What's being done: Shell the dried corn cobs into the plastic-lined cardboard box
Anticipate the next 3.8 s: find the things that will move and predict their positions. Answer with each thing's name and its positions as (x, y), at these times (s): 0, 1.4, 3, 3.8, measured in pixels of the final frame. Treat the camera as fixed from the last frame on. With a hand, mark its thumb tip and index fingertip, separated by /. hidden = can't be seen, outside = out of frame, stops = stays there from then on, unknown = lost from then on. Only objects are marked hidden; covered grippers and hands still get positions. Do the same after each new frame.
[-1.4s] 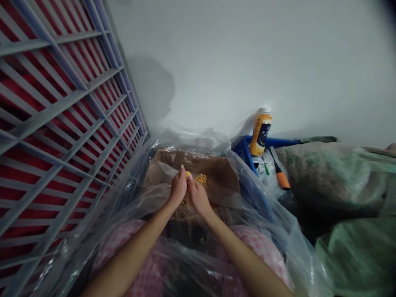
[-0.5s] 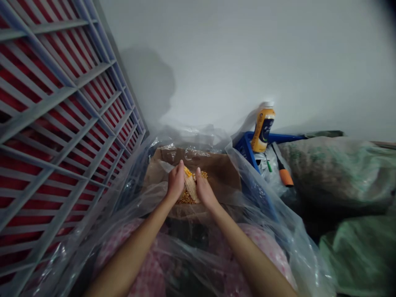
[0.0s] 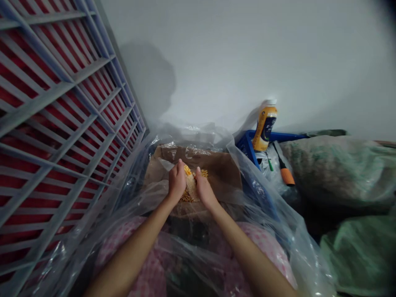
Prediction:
mostly shelled corn cob: (191, 183) (192, 183) (189, 173) (187, 171)
left hand: (180, 160)/(186, 171) (181, 156)/(190, 171) (175, 150)/(186, 161) (180, 153)/(182, 156)

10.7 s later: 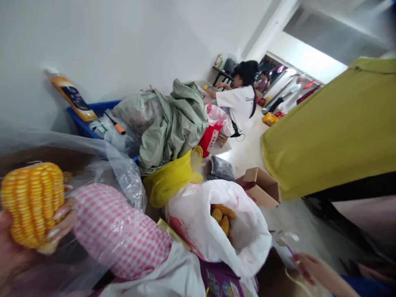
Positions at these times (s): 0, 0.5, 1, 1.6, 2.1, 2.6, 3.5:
full yellow corn cob: (35, 205) (48, 195) (6, 194) (8, 199) outside (22, 201) (8, 187)
left hand: (65, 188)/(101, 179) (36, 190)/(62, 177) (18, 186)/(29, 182) outside/(24, 184) outside outside/(47, 183) outside/(9, 172)

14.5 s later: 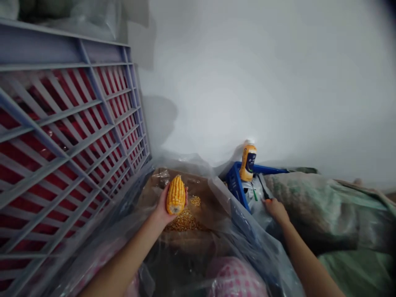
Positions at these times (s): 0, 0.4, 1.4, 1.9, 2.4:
full yellow corn cob: (176, 195) (177, 195) (181, 198) (186, 201) (186, 205)
orange-handled shelling tool: (266, 196) (285, 204) (192, 284) outside outside
left hand: (172, 185)/(184, 183) (170, 183)/(179, 185) (172, 186)/(187, 188) (176, 189)/(192, 193) (175, 191)/(191, 195)
right hand: (265, 201)/(267, 205) (282, 201)/(283, 215) (192, 290)/(186, 293) (187, 283)/outside (196, 273)/outside

